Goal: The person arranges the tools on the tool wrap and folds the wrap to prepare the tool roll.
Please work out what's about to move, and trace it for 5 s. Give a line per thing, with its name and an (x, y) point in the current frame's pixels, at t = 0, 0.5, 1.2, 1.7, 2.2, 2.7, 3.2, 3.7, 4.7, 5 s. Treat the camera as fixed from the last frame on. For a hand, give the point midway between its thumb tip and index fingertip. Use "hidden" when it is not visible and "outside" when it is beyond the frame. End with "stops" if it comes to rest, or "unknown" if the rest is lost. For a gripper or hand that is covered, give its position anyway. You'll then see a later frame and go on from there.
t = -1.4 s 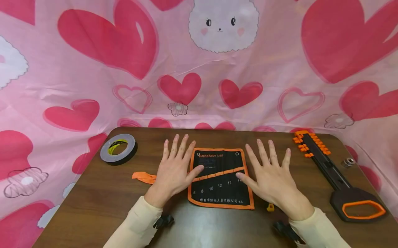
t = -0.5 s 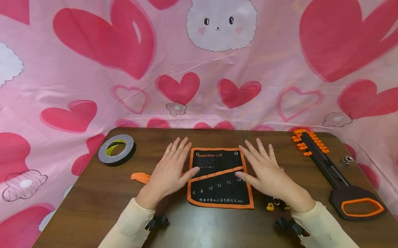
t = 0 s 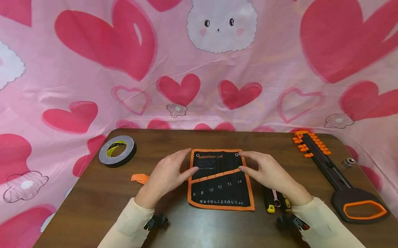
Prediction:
left hand: (194, 161) (201, 172) (203, 182) (203, 182) (202, 181) (203, 179) (204, 177) (201, 172) (198, 171) (196, 175)
right hand: (240, 163) (237, 164) (234, 171) (234, 174) (234, 179) (234, 182) (237, 185) (237, 187) (236, 182) (234, 174)

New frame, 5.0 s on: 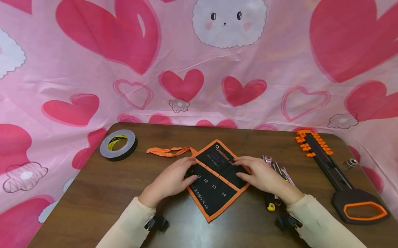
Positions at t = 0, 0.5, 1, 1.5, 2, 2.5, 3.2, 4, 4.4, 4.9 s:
left hand: (197, 171) (201, 188) (200, 187) (197, 184) (195, 180) (195, 176) (195, 173) (198, 173) (197, 182) (197, 189)
right hand: (236, 171) (235, 171) (236, 173) (237, 178) (237, 182) (237, 185) (235, 189) (238, 189) (246, 185) (259, 186)

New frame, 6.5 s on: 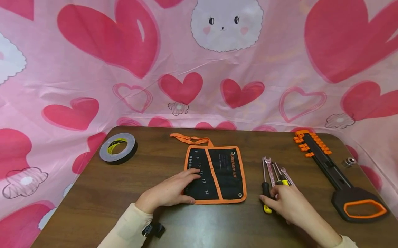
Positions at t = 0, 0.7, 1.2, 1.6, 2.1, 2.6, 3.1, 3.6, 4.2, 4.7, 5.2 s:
flathead screwdriver with black and yellow handle: (266, 184) (269, 181) (268, 174) (265, 173) (261, 177) (257, 180) (255, 186) (252, 188) (244, 190) (238, 189) (231, 190)
right hand: (266, 202) (275, 196) (278, 188) (278, 184) (276, 183) (272, 183) (269, 186) (264, 191) (258, 191) (250, 191) (243, 191)

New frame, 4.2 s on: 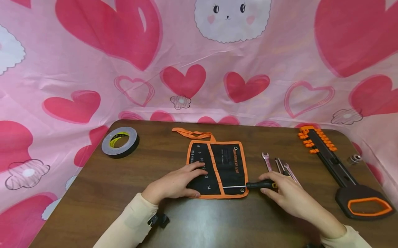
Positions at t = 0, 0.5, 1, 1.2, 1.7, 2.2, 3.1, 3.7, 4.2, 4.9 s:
flathead screwdriver with black and yellow handle: (247, 186) (241, 186) (233, 186) (231, 185) (226, 186) (226, 187) (225, 186) (225, 188) stops
right hand: (260, 187) (253, 188) (246, 187) (244, 187) (240, 189) (239, 189) (231, 190) (230, 190) (229, 190) (253, 184)

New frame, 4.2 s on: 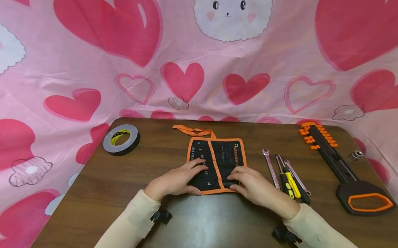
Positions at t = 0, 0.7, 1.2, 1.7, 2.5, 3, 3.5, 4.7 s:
silver combination wrench: (272, 172) (272, 172) (272, 172) (276, 175) (271, 173) (271, 172) (271, 168) (263, 166)
right hand: (229, 186) (253, 180) (272, 181) (276, 182) (273, 184) (273, 184) (276, 175) (275, 173)

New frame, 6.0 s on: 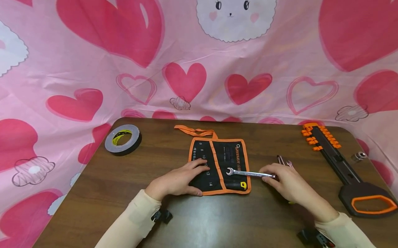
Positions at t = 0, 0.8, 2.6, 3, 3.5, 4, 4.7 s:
silver combination wrench: (252, 174) (247, 175) (235, 174) (234, 174) (229, 174) (227, 174) (226, 175)
right hand: (261, 180) (255, 178) (250, 177) (249, 176) (246, 177) (239, 177) (234, 177)

